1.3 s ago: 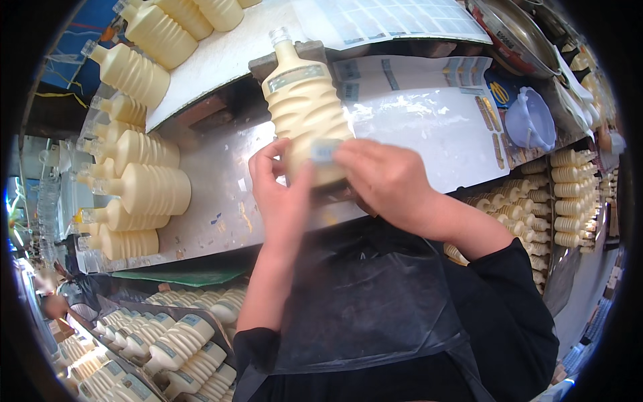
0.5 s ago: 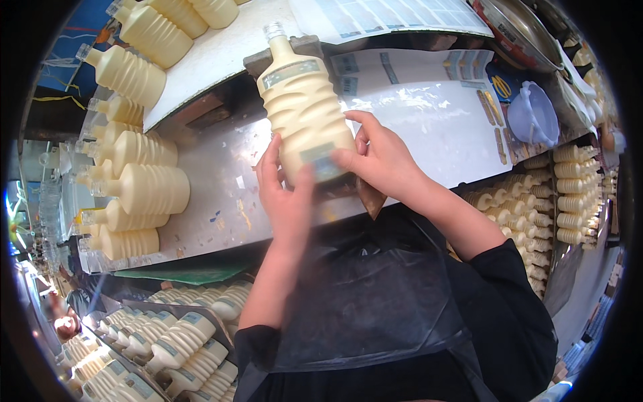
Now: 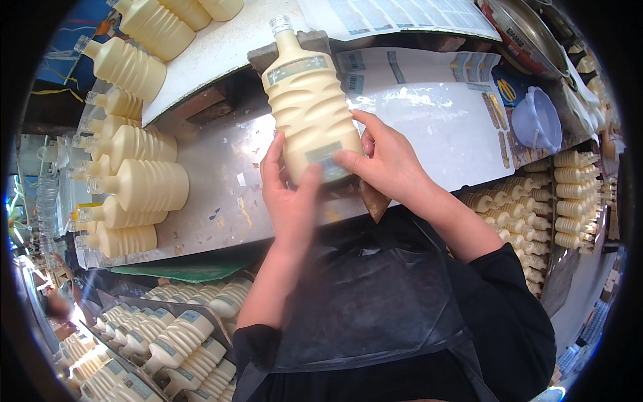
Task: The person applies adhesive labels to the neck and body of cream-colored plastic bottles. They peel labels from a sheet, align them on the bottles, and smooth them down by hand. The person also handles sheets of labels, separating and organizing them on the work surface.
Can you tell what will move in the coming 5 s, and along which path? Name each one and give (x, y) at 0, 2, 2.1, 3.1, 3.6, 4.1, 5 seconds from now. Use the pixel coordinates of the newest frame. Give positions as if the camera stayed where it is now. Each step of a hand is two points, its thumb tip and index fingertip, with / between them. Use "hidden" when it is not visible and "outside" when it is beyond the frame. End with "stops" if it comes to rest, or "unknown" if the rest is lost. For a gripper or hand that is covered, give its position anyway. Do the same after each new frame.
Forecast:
brown scraper card: (375, 200) (376, 198) (376, 198) hidden (370, 119) (364, 124) hidden
right hand: (336, 158)/(354, 114) (336, 157)/(353, 114) (336, 157)/(353, 115) (338, 199)/(324, 191) (374, 123)/(375, 100) (360, 126)/(362, 106) (322, 216)/(309, 203)

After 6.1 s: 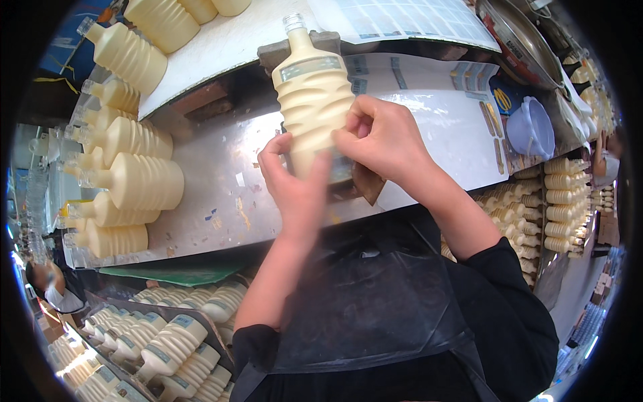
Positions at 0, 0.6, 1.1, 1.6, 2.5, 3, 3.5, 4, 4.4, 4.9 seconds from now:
brown scraper card: (368, 184) (372, 182) (367, 181) (372, 141) (329, 156) (383, 142) (368, 140) (394, 190) (405, 198) (444, 130)
blue barcode label: (338, 165) (342, 163) (342, 165) (338, 162) (331, 149) (332, 158) (329, 163) (339, 154) hidden hidden
left hand: (324, 154)/(285, 136) (330, 152)/(289, 135) (331, 153)/(289, 136) (317, 156)/(289, 139) (274, 151)/(283, 138) (320, 166)/(284, 141) (322, 177)/(287, 147) (319, 172)/(287, 143) (317, 172)/(301, 140) (323, 167)/(280, 133)
right hand: (343, 133)/(358, 130) (347, 130)/(361, 130) (345, 130)/(362, 129) (378, 134)/(375, 125) (336, 203)/(323, 188) (385, 143)/(391, 121) (373, 149)/(371, 132) (392, 160)/(376, 165) (399, 152)/(392, 156) (453, 103)/(457, 89)

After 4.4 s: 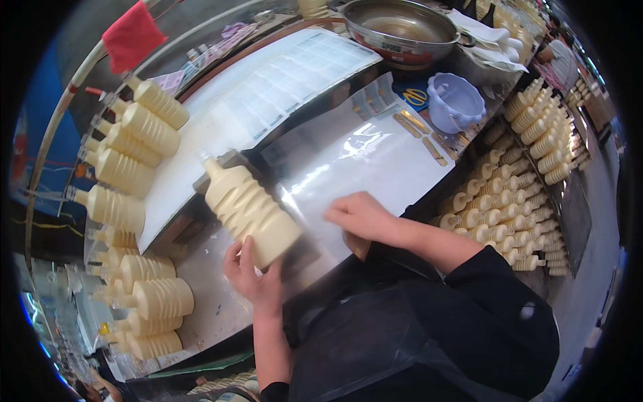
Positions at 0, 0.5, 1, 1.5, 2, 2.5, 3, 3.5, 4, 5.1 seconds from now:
brown scraper card: (357, 243) (382, 160) (400, 213) (401, 218) (403, 224) (405, 232) (331, 241) (326, 230) (288, 201) (284, 210)
gold strip label: (434, 151) (434, 151) (434, 151) (436, 155) (437, 156) (366, 207) (275, 212) (249, 210) (227, 189) (230, 188)
blue label with gold emblem: (361, 105) (366, 106) (356, 155) stops
left hand: (276, 254)/(249, 239) (273, 251)/(234, 239) (270, 248)/(232, 237) (268, 253)/(230, 241) (262, 264)/(230, 251) (347, 229)/(334, 215) (288, 227)/(277, 221) (248, 212)/(244, 216) (217, 205)/(219, 210) (220, 191)/(220, 189)
right hand: (331, 210)/(333, 214) (377, 131)/(376, 116) (392, 178)/(385, 161) (448, 187)/(444, 170) (447, 174)/(448, 169) (377, 200)/(374, 204) (290, 206)/(292, 220) (268, 211)/(265, 208) (244, 174)/(253, 179) (245, 174)/(251, 173)

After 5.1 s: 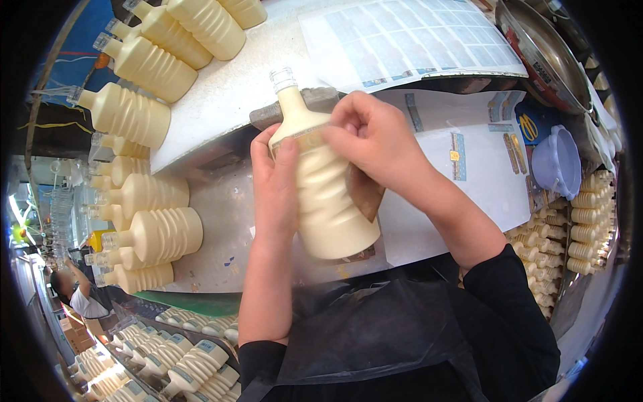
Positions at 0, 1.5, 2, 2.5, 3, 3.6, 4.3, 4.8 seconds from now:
brown scraper card: (367, 195) (373, 188) (373, 189) (373, 189) (372, 189) (369, 116) (372, 186) (371, 183)
left hand: (287, 136)/(283, 127) (291, 133)/(283, 127) (294, 132)/(283, 126) (292, 133)/(284, 127) (290, 133)/(283, 126) (285, 133)/(282, 125) (267, 140)/(288, 129) (270, 137)/(291, 130)
right hand: (332, 126)/(337, 125) (330, 122)/(325, 120) (330, 122)/(326, 120) (328, 123)/(325, 120) (328, 124)/(326, 121) (372, 96)/(359, 90) (334, 120)/(336, 113) (329, 125)/(329, 119)

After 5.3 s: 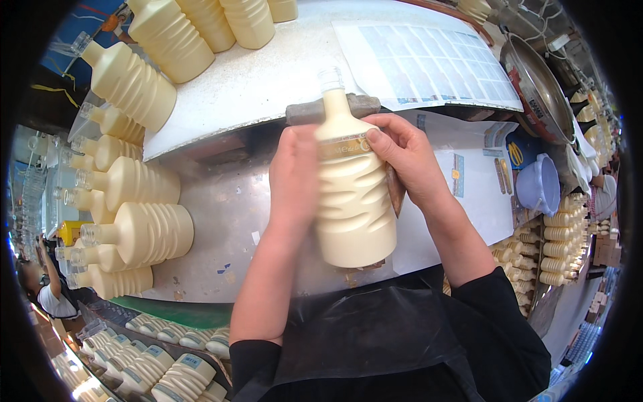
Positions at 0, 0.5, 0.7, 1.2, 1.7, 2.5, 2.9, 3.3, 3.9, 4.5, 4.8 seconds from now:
brown scraper card: (396, 191) (396, 191) (396, 191) (392, 192) (393, 194) (395, 192) (394, 193) (394, 193) (396, 191) (406, 186) (409, 215)
left hand: (312, 129)/(318, 133) (331, 132)/(320, 134) (328, 134)/(322, 134) (306, 138)/(316, 133) (318, 136)/(320, 134) (322, 136)/(319, 127) (321, 131)/(319, 131) (286, 140)/(312, 136) (312, 145)/(312, 136) (311, 175)/(296, 153) (344, 195)/(303, 156)
right hand: (367, 133)/(359, 128) (361, 132)/(365, 133) (362, 131)/(364, 132) (355, 131)/(369, 134) (360, 131)/(369, 134) (366, 129)/(368, 135) (362, 130)/(365, 136) (363, 130)/(364, 134) (367, 129)/(368, 134) (386, 122)/(371, 134) (385, 157)/(369, 169)

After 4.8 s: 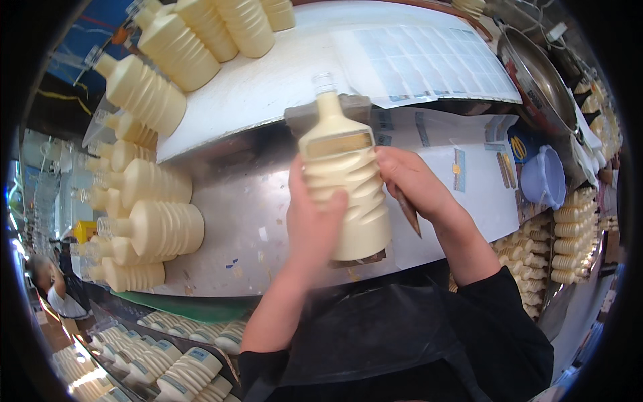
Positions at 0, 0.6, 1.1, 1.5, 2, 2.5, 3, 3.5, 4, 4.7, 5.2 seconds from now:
cream ribbed bottle: (343, 183) (340, 181) (342, 182) (343, 182) (344, 181) (350, 183) (351, 183) (345, 183) (351, 184) (356, 187) (351, 184)
brown scraper card: (406, 209) (399, 237) (388, 194) (391, 192) (392, 189) (331, 145) (336, 112) (372, 105) (343, 107) (341, 111) (385, 104)
left hand: (342, 191)/(304, 155) (324, 187)/(309, 154) (295, 140)/(312, 137) (293, 134)/(312, 134) (299, 135)/(315, 132) (304, 142)/(312, 133) (317, 146)/(310, 139) (302, 151)/(305, 143) (308, 153)/(313, 139) (310, 154)/(314, 143) (313, 152)/(318, 143)
right hand: (379, 153)/(367, 165) (367, 183)/(365, 160) (351, 140)/(351, 128) (351, 141)/(357, 130) (364, 131)/(363, 127) (359, 161)/(347, 147) (350, 112)/(348, 83) (382, 102)/(383, 75) (356, 111)/(353, 78) (350, 112)/(347, 83) (392, 107)/(389, 81)

